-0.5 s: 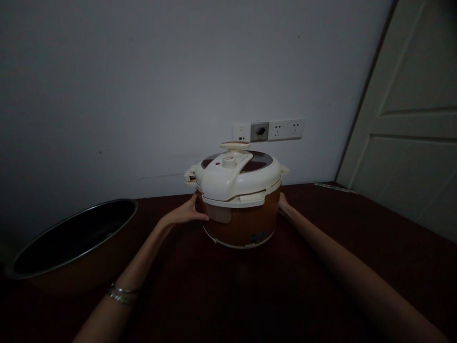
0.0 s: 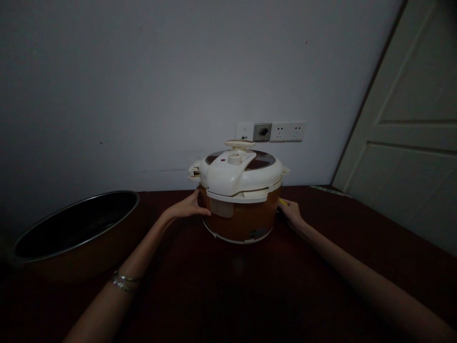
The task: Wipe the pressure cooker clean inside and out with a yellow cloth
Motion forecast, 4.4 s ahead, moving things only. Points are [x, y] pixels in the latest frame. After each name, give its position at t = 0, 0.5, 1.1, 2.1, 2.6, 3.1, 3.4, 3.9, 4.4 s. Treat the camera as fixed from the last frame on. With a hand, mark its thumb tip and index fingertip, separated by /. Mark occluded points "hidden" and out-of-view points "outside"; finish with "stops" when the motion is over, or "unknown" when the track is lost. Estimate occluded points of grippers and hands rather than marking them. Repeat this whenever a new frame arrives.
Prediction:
yellow cloth: [283, 203] [285, 223] [266, 254] [220, 275] [190, 189] [195, 202] [198, 210] [200, 225] [213, 243]
left hand: [211, 214]/[213, 187] [211, 214]/[212, 186] [210, 212]/[211, 184] [210, 265]/[208, 265] [190, 191]/[186, 187] [211, 191]/[213, 191] [204, 200]/[205, 202] [204, 218]/[204, 220] [220, 239]/[218, 237]
right hand: [273, 202]/[272, 201] [282, 221]/[284, 219] [268, 256]/[268, 246] [253, 288]/[249, 265] [280, 270]/[275, 264] [279, 275]/[276, 274] stops

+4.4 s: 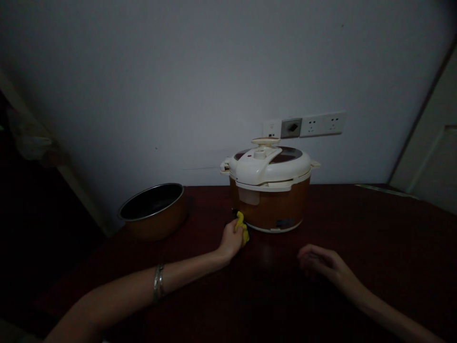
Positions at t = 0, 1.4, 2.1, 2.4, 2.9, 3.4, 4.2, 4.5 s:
yellow cloth: [241, 227] [253, 237] [311, 236] [332, 251] [302, 246] [279, 235] [282, 238] [273, 233]
left hand: [248, 224]/[246, 223] [250, 226]/[251, 235] [304, 232]/[307, 231] [319, 239]/[326, 243] [262, 234]/[250, 238] [244, 208]/[236, 215] [251, 198]/[240, 206] [252, 198]/[241, 206]
right hand: [302, 259]/[299, 261] [258, 236]/[254, 235] [321, 232]/[321, 235] [343, 241]/[324, 225] [296, 240]/[303, 236] [286, 241]/[276, 234] [289, 241]/[278, 230] [279, 238]/[271, 230]

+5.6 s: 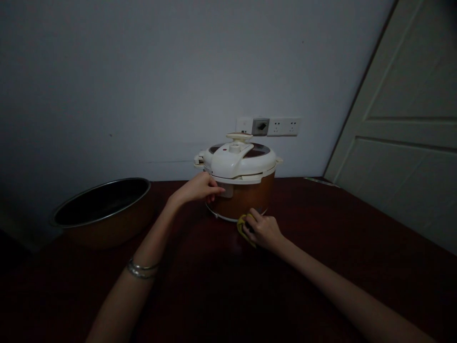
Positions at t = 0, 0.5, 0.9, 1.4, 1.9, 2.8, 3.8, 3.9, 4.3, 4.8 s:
yellow cloth: [246, 228] [279, 193] [273, 203] [285, 197] [271, 201] [245, 216] [229, 242] [221, 251] [201, 181] [208, 188]
left hand: [226, 191]/[216, 200] [226, 192]/[216, 200] [226, 192]/[216, 200] [224, 191]/[214, 200] [222, 187]/[212, 196] [219, 188]/[209, 197] [231, 252]/[240, 235] [218, 254]/[229, 244] [199, 189]/[198, 176] [209, 196]/[210, 189]
right hand: [245, 224]/[246, 221] [280, 193]/[278, 187] [269, 200]/[268, 198] [290, 196]/[289, 185] [275, 195]/[277, 195] [247, 223]/[238, 220] [237, 251]/[231, 231] [241, 256]/[232, 230] [273, 235]/[267, 222] [268, 234]/[262, 224]

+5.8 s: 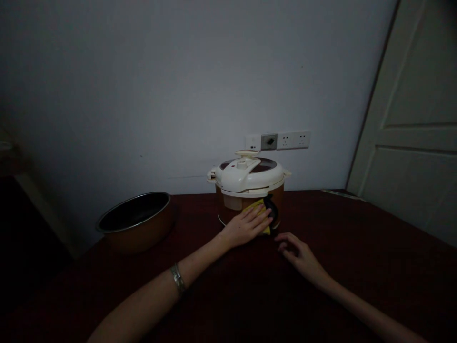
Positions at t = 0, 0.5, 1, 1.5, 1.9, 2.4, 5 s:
yellow cloth: [261, 215] [263, 207] [271, 233] [285, 274] [273, 258] [273, 258] hidden
orange pressure cooker with white lid: [249, 193] [249, 193] [249, 193] [249, 193] [249, 193] [246, 192] [252, 182]
left hand: [256, 230]/[269, 223] [260, 219]/[275, 211] [265, 249]/[282, 242] [279, 298]/[304, 284] [216, 131]/[225, 134] [216, 162]/[216, 178] [253, 200]/[264, 200]
right hand: [284, 251]/[276, 243] [287, 253]/[278, 246] [289, 248]/[284, 241] [308, 229]/[303, 222] [303, 193]/[298, 190] [283, 163]/[281, 176] unknown

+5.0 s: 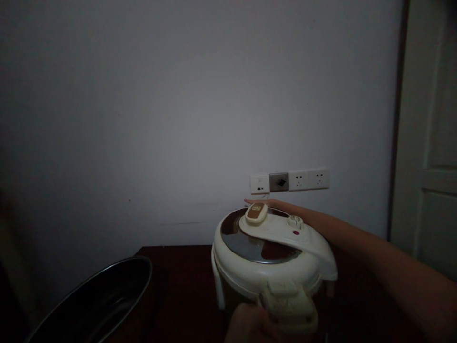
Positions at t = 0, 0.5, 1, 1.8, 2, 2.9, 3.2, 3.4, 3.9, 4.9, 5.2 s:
yellow cloth: hidden hidden hidden outside outside [283, 289] [290, 291] [297, 292] [309, 292] [304, 277] [279, 278]
orange pressure cooker with white lid: [271, 272] [274, 274] [267, 283] stops
left hand: [283, 333]/[299, 318] outside/[291, 312] outside/[275, 311] [256, 322]/[251, 326] [211, 276]/[212, 279] [273, 326]/[259, 327] [274, 325]/[261, 328] [274, 324]/[260, 328] [275, 321]/[260, 323] [274, 314]/[258, 319] [278, 315]/[260, 319]

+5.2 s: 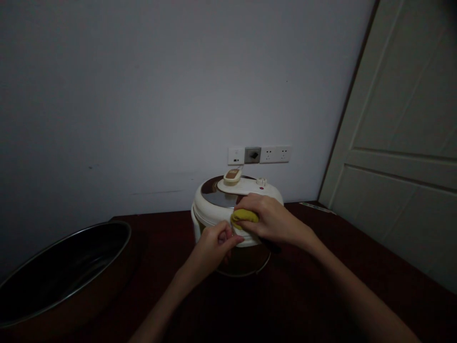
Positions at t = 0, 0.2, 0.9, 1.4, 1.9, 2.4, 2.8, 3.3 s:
yellow cloth: [246, 218] [266, 211] [260, 213] [275, 224] [235, 231] [230, 236] [265, 236] [272, 252]
left hand: [243, 237]/[231, 243] [243, 237]/[230, 244] [243, 237]/[231, 244] [241, 248]/[229, 250] [236, 248]/[230, 257] [228, 249]/[229, 257] [240, 248]/[231, 262] [236, 252]/[233, 261]
right hand: [244, 220]/[240, 218] [257, 216]/[255, 218] [257, 215]/[255, 215] [265, 227]/[262, 222] [236, 235]/[228, 232] [233, 243]/[224, 238] [265, 243]/[256, 232] [271, 256]/[263, 252]

